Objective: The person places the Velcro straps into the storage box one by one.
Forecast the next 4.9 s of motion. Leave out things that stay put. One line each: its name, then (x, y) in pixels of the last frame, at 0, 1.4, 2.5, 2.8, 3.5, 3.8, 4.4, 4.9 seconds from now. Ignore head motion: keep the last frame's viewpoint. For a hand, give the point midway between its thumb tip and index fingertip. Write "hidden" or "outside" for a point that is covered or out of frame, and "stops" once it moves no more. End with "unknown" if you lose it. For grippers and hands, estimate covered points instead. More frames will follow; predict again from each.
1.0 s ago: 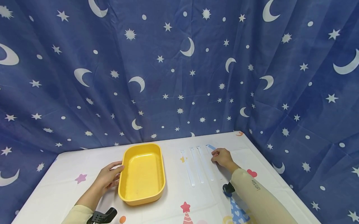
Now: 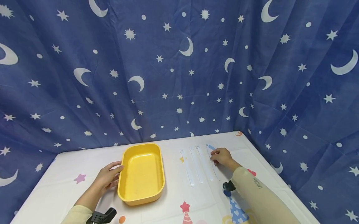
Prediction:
white Velcro strap: (211, 161) (209, 162) (195, 161) (189, 162) (177, 164) (171, 164) (161, 165) (155, 166)
right hand: (211, 157) (208, 154) (194, 152) (187, 152) (175, 154) (169, 154) (159, 155) (154, 158)

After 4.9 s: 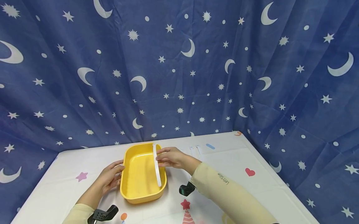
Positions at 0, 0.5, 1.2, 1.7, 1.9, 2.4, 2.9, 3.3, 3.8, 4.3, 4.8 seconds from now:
white Velcro strap: (156, 165) (152, 166) (146, 169) (141, 172) (139, 173) (137, 176) (136, 178) (136, 178) stops
right hand: (155, 156) (151, 159) (145, 161) (141, 164) (139, 166) (136, 168) (135, 170) (135, 171) (134, 173) stops

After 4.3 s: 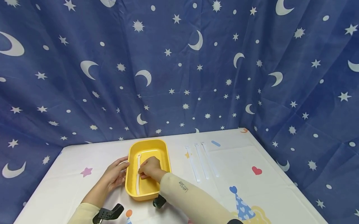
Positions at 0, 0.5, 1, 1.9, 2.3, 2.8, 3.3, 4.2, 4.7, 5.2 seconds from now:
right hand: (139, 171) (139, 171) (139, 166) (184, 131) (201, 134) (209, 142) (210, 150) (209, 156) stops

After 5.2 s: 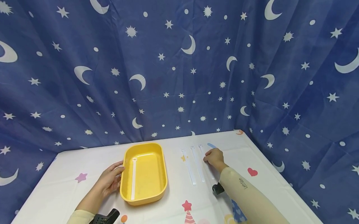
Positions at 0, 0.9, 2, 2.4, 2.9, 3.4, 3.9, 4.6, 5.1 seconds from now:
white Velcro strap: (206, 161) (206, 161) (206, 161) (205, 161) (205, 162) (205, 162) (206, 162) (201, 162) (194, 163)
right hand: (205, 158) (205, 159) (205, 158) (204, 158) (204, 157) (205, 157) (205, 153) (199, 152) (193, 154)

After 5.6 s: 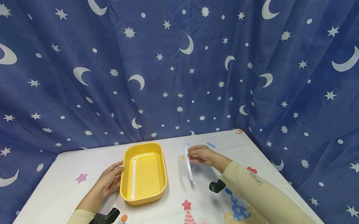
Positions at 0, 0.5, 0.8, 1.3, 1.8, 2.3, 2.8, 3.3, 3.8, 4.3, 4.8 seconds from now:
white Velcro strap: (188, 163) (182, 162) (178, 164) (173, 164) (167, 166) (161, 167) (155, 169) (152, 169) (146, 171) (143, 174) (141, 175)
right hand: (187, 153) (180, 153) (177, 153) (172, 154) (166, 155) (160, 157) (154, 160) (150, 159) (145, 161) (141, 165) (140, 167)

